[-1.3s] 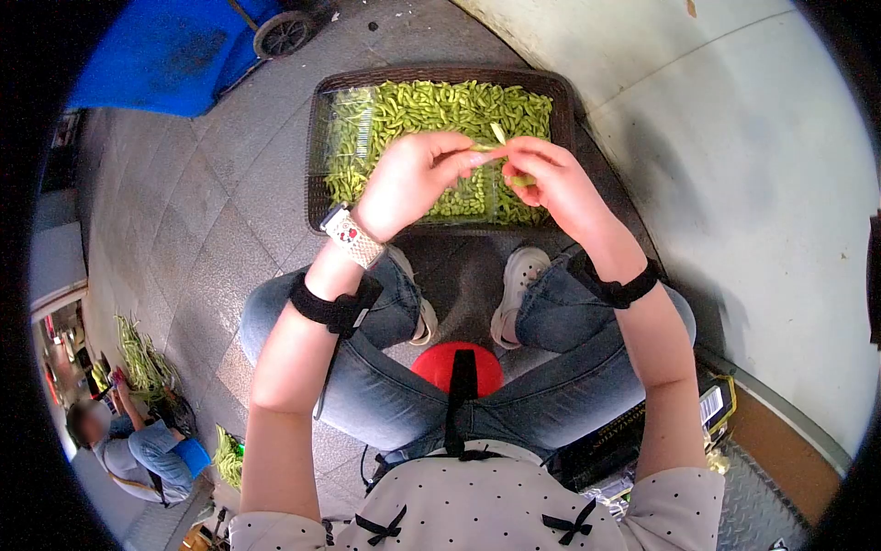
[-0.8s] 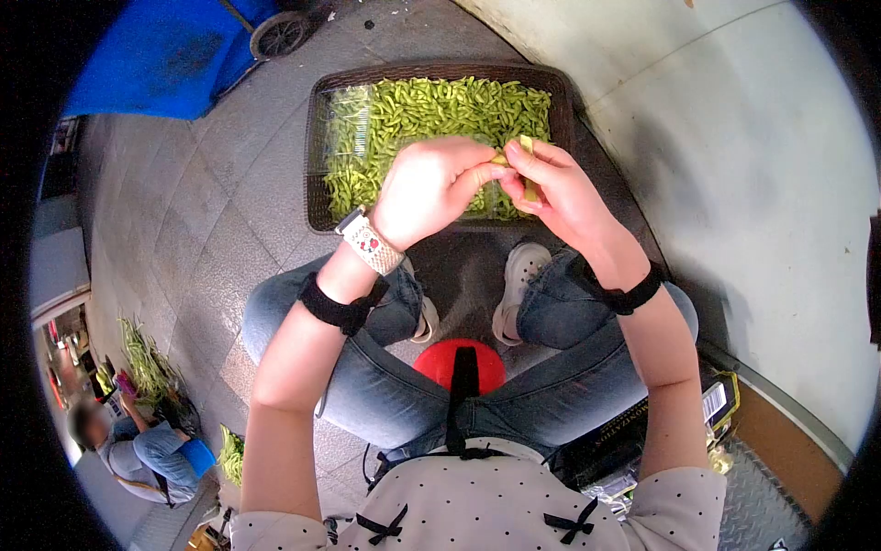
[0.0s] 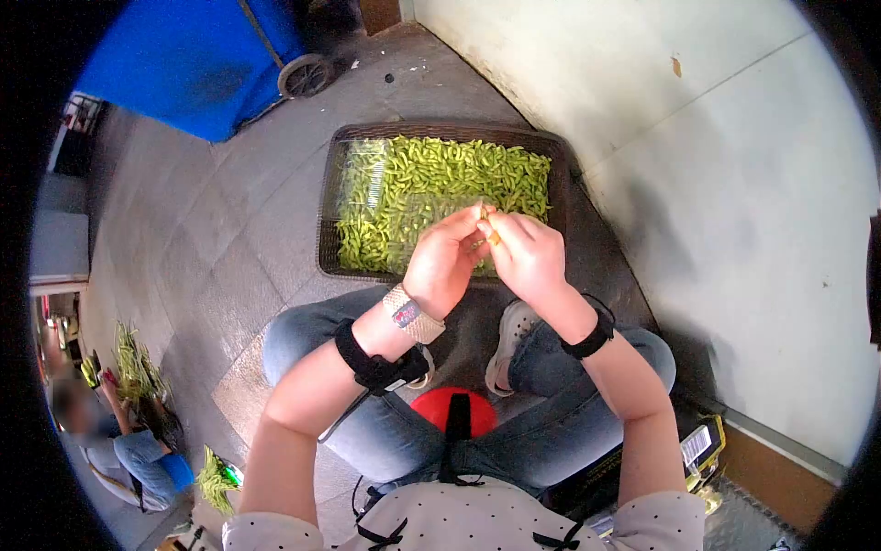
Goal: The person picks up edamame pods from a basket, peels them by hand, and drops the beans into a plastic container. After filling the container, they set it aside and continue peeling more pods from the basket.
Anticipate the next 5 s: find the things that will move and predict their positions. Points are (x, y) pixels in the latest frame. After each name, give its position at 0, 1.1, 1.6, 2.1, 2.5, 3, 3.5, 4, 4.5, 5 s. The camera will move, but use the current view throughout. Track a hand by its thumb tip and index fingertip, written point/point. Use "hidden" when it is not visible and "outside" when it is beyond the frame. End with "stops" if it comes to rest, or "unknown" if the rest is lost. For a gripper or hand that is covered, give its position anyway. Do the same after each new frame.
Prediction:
green edamame pod: (486, 218) (482, 224) (512, 218) (619, 223) (624, 191) (548, 227) (519, 265) (522, 259) (489, 263) (474, 218)
left hand: (473, 211)/(486, 207) (464, 193)/(487, 187) (499, 210)/(513, 198) (561, 235)/(556, 218) (478, 119)/(489, 127) (419, 217)/(421, 226) (435, 250)/(440, 240) (498, 241)/(502, 226) (484, 266)/(486, 258) (466, 222)/(467, 216)
right hand: (487, 230)/(492, 222) (496, 242)/(496, 222) (530, 228)/(532, 220) (625, 229)/(629, 228) (634, 197)/(636, 201) (548, 231)/(548, 236) (522, 268)/(522, 272) (522, 267)/(524, 264) (494, 271)/(492, 265) (478, 221)/(482, 220)

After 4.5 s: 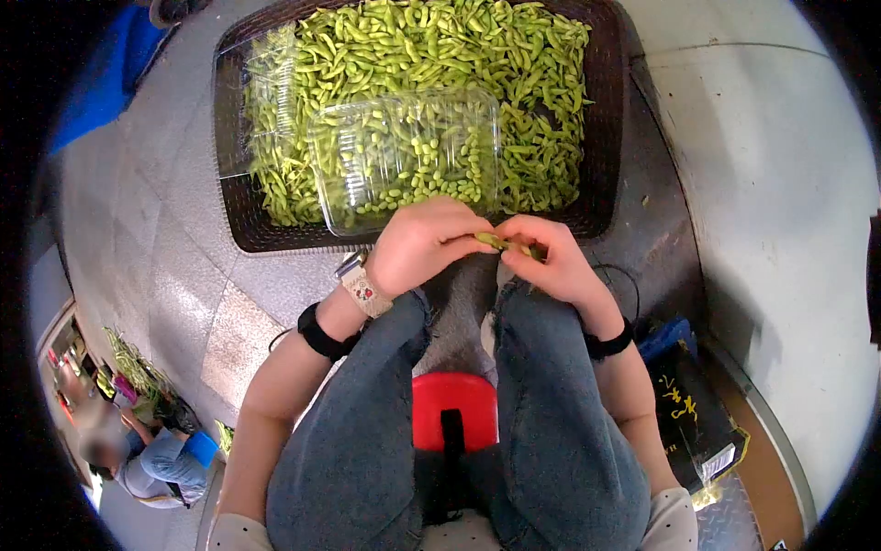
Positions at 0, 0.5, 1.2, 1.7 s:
green edamame pod: (493, 241) (455, 155) (419, 131) (431, 156)
left hand: (483, 249)/(487, 232) (437, 166)/(438, 151) (399, 146)/(390, 109) (418, 160)/(418, 141)
right hand: (502, 256)/(499, 240) (465, 159)/(474, 154) (438, 137)/(446, 132) (434, 172)/(438, 157)

